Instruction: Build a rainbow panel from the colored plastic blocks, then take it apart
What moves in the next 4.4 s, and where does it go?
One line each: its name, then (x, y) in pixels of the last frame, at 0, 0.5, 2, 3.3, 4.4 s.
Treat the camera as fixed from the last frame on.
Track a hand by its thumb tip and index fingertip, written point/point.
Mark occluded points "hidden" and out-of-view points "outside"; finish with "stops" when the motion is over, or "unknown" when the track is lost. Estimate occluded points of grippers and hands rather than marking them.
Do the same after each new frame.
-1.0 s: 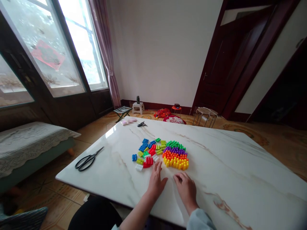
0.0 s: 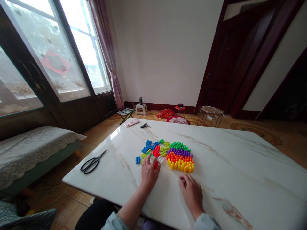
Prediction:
blue plastic block: (144, 151) hidden (166, 170) (164, 170) (166, 171)
blue plastic block: (147, 147) hidden (169, 167) (180, 172) (176, 171)
left hand: (157, 164)/(157, 157) (145, 154)/(152, 145) (165, 171)/(167, 164) (166, 173)/(164, 166) (166, 175)/(166, 168)
right hand: (182, 180)/(180, 179) (182, 180)/(180, 179) (182, 180)/(180, 179) (183, 175)/(182, 171) (179, 173)/(179, 170)

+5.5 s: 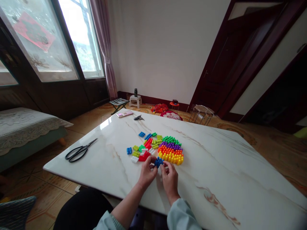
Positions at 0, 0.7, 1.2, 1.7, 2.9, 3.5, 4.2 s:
blue plastic block: (161, 162) (171, 167) (167, 163) stops
blue plastic block: (142, 134) (142, 134) (142, 134) (142, 134) (143, 134) (120, 145) (125, 150)
left hand: (157, 167)/(157, 161) (158, 167)/(158, 155) (160, 163)/(159, 158) (158, 162)/(159, 157) (140, 139)/(146, 134) (121, 141)/(124, 140) (127, 152)/(127, 150)
right hand: (162, 165)/(163, 162) (170, 169)/(172, 170) (171, 165)/(167, 161) (170, 162)/(168, 159) (168, 173)/(168, 176) stops

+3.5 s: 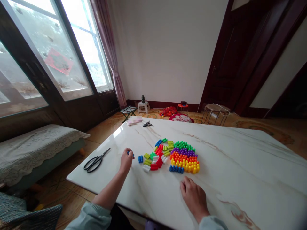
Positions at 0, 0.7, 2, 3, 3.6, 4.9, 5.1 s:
blue plastic block: (130, 153) (136, 158) (172, 181) (171, 177) (180, 179) (196, 175) (196, 175)
blue plastic block: (141, 159) (138, 159) (191, 176) (187, 172) stops
left hand: (131, 149)/(134, 148) (138, 160)/(138, 158) (174, 187)/(178, 180) (175, 181)/(171, 174) (179, 181)/(180, 180) (176, 180)/(179, 180) (177, 184)/(182, 184)
right hand: (182, 182)/(183, 185) (183, 181)/(182, 184) (196, 178)/(191, 174) (189, 174)/(188, 171) (183, 182)/(181, 176) (179, 183)/(182, 191) (180, 184)/(180, 190)

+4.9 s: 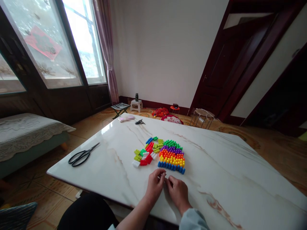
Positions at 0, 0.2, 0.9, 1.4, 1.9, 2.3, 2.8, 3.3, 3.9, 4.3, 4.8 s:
blue plastic block: (148, 141) (148, 141) hidden hidden (154, 164) (163, 178) (159, 172) (156, 168) (158, 165) stops
blue plastic block: (151, 139) (151, 139) (151, 139) (150, 138) (157, 162) (168, 176) (172, 175) (172, 175) (171, 175) (166, 169) (164, 167)
left hand: (164, 175)/(167, 174) (165, 178)/(169, 178) (152, 141)/(149, 137) (149, 141)/(149, 137) (155, 160)/(158, 162) (167, 179)/(168, 179) (161, 174)/(159, 172) (157, 169)/(158, 166) stops
right hand: (167, 178)/(168, 185) (167, 178)/(167, 184) (166, 181)/(165, 185) (166, 181)/(165, 185) (163, 179)/(165, 179) (168, 177)/(167, 177) (171, 175)/(170, 175) (172, 175)/(171, 174) (171, 176)/(170, 173) (168, 173)/(168, 171) (164, 178)/(163, 171)

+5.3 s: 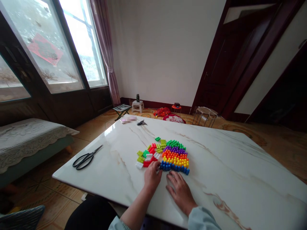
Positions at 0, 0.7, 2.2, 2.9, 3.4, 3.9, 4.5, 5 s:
green plastic block: (158, 139) (158, 139) hidden (166, 181) (171, 179) stops
green plastic block: (146, 153) hidden (147, 150) (171, 177) (182, 175) (193, 152) (183, 143) (182, 144)
left hand: (160, 171)/(161, 165) (157, 145)/(160, 140) (148, 154)/(149, 149) (174, 181)/(172, 176) (174, 183)/(176, 179) (174, 185)/(175, 180) unknown
right hand: (170, 185)/(167, 176) (170, 186)/(167, 176) (170, 185)/(166, 176) (173, 183)/(171, 171) (182, 178)/(182, 173) (193, 153)/(194, 152) (184, 143)/(182, 142) (186, 143)/(185, 140)

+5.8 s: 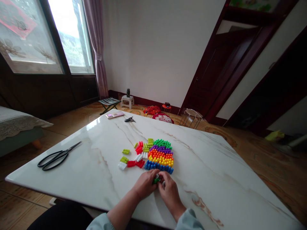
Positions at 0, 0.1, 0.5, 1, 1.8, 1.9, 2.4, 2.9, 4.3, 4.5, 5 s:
green plastic block: (156, 180) (157, 179) (178, 148) (173, 146) stops
lime green plastic block: (150, 141) (150, 141) (150, 141) (150, 141) (150, 141) (150, 141) (150, 141) (150, 141) (146, 139) (147, 146) (150, 179)
left hand: (156, 183)/(161, 174) (156, 184)/(161, 174) (158, 185)/(160, 173) (158, 186)/(161, 173) (158, 186)/(161, 174) (158, 186)/(161, 174) (152, 182)/(158, 179) (145, 148)/(149, 143) (145, 141)/(145, 140) (147, 152)/(144, 152) (146, 185)/(145, 185)
right hand: (161, 182)/(157, 175) (161, 182)/(157, 177) (181, 151)/(179, 149) (175, 147)/(172, 146) (175, 152)/(174, 151) (169, 162)/(169, 166) (157, 179)/(155, 183) (154, 181)/(152, 185) (154, 182)/(152, 185) (153, 181)/(152, 184) (153, 182)/(151, 174)

